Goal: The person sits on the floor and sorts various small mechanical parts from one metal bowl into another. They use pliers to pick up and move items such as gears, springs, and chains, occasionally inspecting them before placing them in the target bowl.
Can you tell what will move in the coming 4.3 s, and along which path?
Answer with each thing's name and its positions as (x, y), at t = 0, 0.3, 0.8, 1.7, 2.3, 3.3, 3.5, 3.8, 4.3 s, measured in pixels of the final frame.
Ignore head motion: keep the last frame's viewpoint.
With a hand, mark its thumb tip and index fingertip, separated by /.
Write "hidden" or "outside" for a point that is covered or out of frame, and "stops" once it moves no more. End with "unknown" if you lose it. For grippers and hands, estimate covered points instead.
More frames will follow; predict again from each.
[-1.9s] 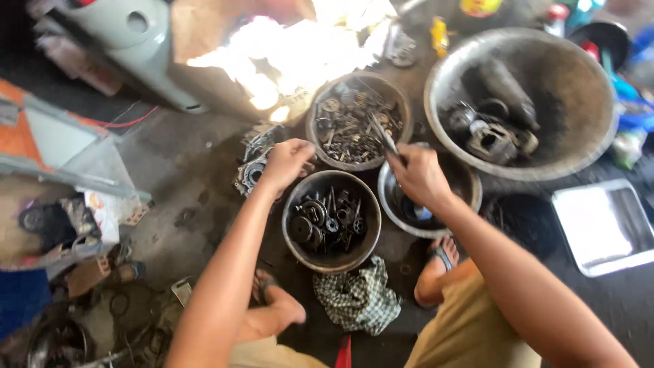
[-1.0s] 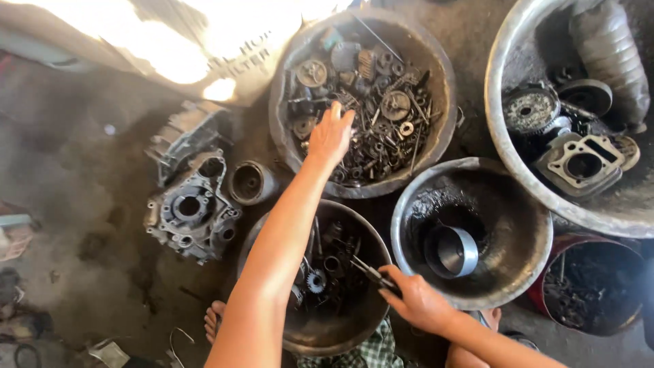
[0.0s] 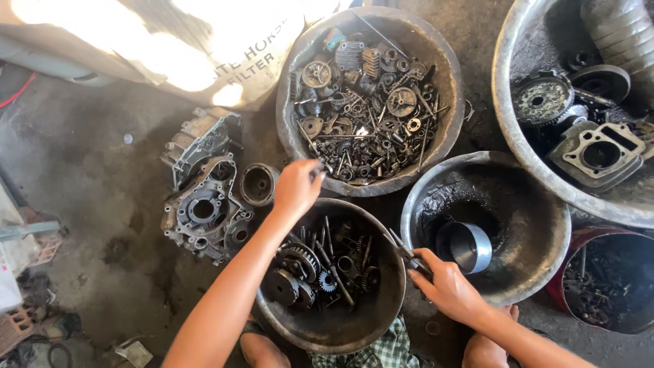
metal pliers: (410, 257) (413, 258) (421, 265) (419, 262) (424, 241) (393, 244) (394, 246) (395, 248) (414, 239)
short steel camshaft: hidden hidden hidden hidden (307, 163) (361, 271) (366, 271) (370, 274) (369, 267)
left hand: (320, 176)/(320, 165) (323, 147)/(327, 130) (300, 153)/(301, 146) (312, 158)/(297, 154) (306, 173)/(298, 164) (365, 297)/(356, 290) (376, 297)/(360, 291) (385, 300)/(365, 292) (358, 292)/(353, 272)
right hand: (412, 275)/(409, 254) (415, 277)/(412, 255) (420, 281)/(417, 260) (421, 279)/(417, 259) (412, 260)/(417, 267) (376, 268)/(359, 249) (379, 267)/(362, 252) (381, 269)/(362, 254) (388, 272)/(382, 249)

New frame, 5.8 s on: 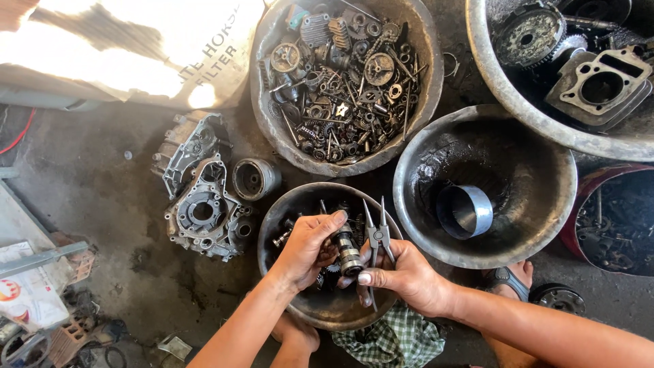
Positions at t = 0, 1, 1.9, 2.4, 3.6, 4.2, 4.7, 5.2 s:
metal pliers: (378, 237) (388, 201) (386, 207) (378, 208) (403, 197) (398, 203) stops
short steel camshaft: (346, 248) (365, 237) (362, 249) (360, 250) (351, 236) stops
left hand: (339, 217)/(331, 240) (374, 267)/(351, 248) (376, 278)/(332, 236) (372, 272)/(359, 257) (351, 257)/(333, 241) (340, 251)/(331, 223) (342, 253)/(334, 226) (339, 254)/(335, 231)
right hand: (364, 280)/(360, 264) (382, 221)/(352, 211) (377, 234)/(351, 223) (370, 236)/(347, 224) (374, 232)/(369, 214) (369, 244)/(364, 213) (368, 251)/(364, 223) (368, 250)/(366, 224)

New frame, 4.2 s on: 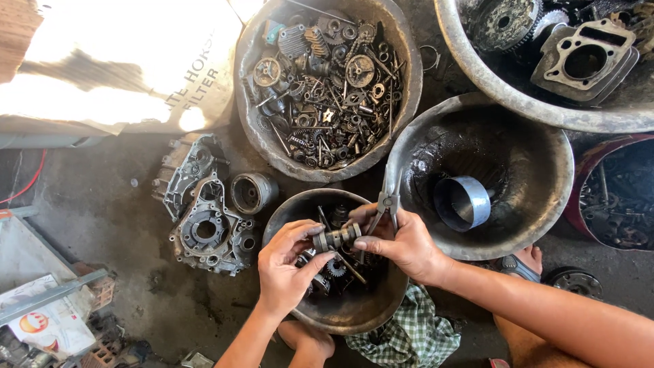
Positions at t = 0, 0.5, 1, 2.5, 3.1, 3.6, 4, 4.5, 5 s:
metal pliers: (387, 203) (386, 208) (386, 208) (382, 225) (388, 226) (389, 219) (383, 219) (366, 189) (372, 192)
small gray round cover plate: (278, 124) (278, 124) (278, 124) (278, 124) (271, 134) (266, 143) (301, 186) (321, 200) (325, 211)
left hand: (332, 257)/(320, 229) (333, 258)/(324, 232) (332, 259)/(325, 237) (303, 212)/(302, 198) (263, 120)/(272, 109) (263, 151)/(258, 150) (292, 199)/(287, 190) (302, 214)/(310, 214) (313, 212)/(310, 206)
right hand: (361, 247)/(355, 216) (362, 254)/(356, 226) (362, 253)/(358, 227) (376, 248)/(370, 245) (383, 244)/(374, 242) (384, 241)/(380, 244) (379, 240)/(373, 242) (349, 209)/(348, 205) (355, 207)/(354, 210)

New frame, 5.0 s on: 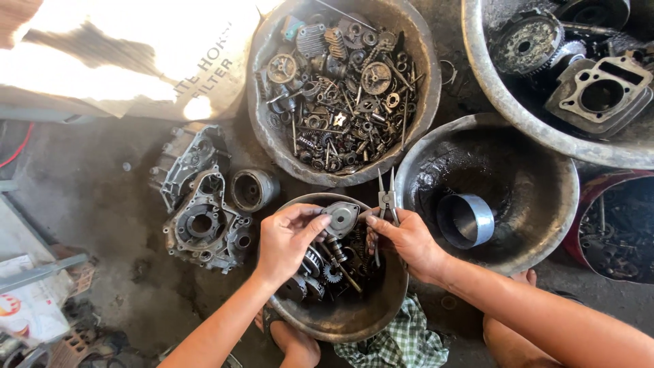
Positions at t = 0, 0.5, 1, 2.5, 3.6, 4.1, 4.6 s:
metal pliers: (387, 202) (374, 211) (390, 221) (387, 198) (426, 198) (426, 199) hidden
small gray round cover plate: (340, 219) (332, 230) (290, 226) stops
dark timing chain: hidden hidden hidden (332, 204) (343, 195) (344, 199) (619, 12)
left hand: (328, 219)/(325, 212) (321, 228)/(318, 221) (293, 179)/(293, 176) (294, 202)/(294, 189) (270, 220)/(273, 225) (280, 217)/(282, 221) (446, 250)/(463, 207)
right hand: (370, 217)/(367, 219) (356, 232)/(357, 227) (375, 239)/(376, 240) (378, 234)/(373, 220) (422, 207)/(426, 197) (406, 215)/(417, 208) (593, 158)/(604, 144)

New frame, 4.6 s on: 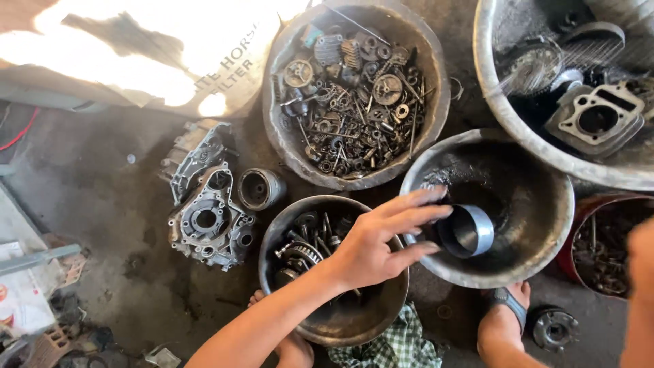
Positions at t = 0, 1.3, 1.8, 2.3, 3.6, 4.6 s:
metal pliers: hidden (381, 233) (381, 231) (385, 232) (392, 202) (383, 238)
small steel rocker arm: hidden (312, 156) (307, 160) (312, 163) (353, 225) hidden
left hand: (432, 251)/(448, 210) (315, 158)/(312, 155) (312, 166)/(310, 158) (315, 171)/(313, 162) (338, 217)/(339, 225) (292, 178)/(296, 170)
right hand: (554, 175)/(562, 163) (377, 251)/(381, 248) (378, 250)/(384, 248) (374, 250)/(385, 235) (373, 218)/(371, 211) (374, 256)/(371, 251)

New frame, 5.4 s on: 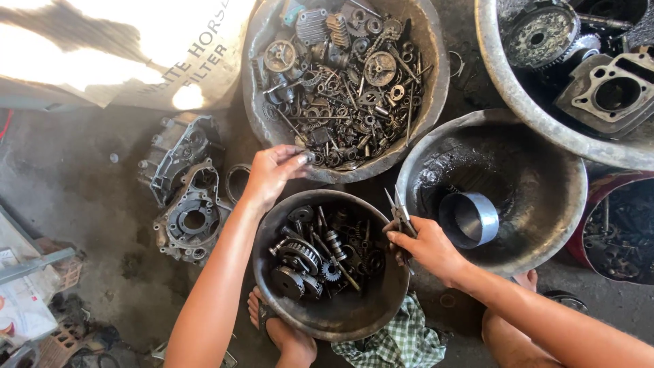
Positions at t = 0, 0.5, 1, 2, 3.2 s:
metal pliers: (401, 218) (398, 218) (388, 218) (450, 204) (580, 188)
small dark rocker arm: (306, 157) (325, 199) (350, 223) hidden hidden
left hand: (305, 158)/(305, 150) (336, 210)/(337, 188) (346, 221)/(350, 219) (388, 236)/(395, 207) (300, 155)/(292, 147)
right hand: (392, 234)/(389, 231) (386, 237)/(385, 232) (372, 241)/(365, 222) (436, 231)/(431, 226) (585, 196)/(585, 189)

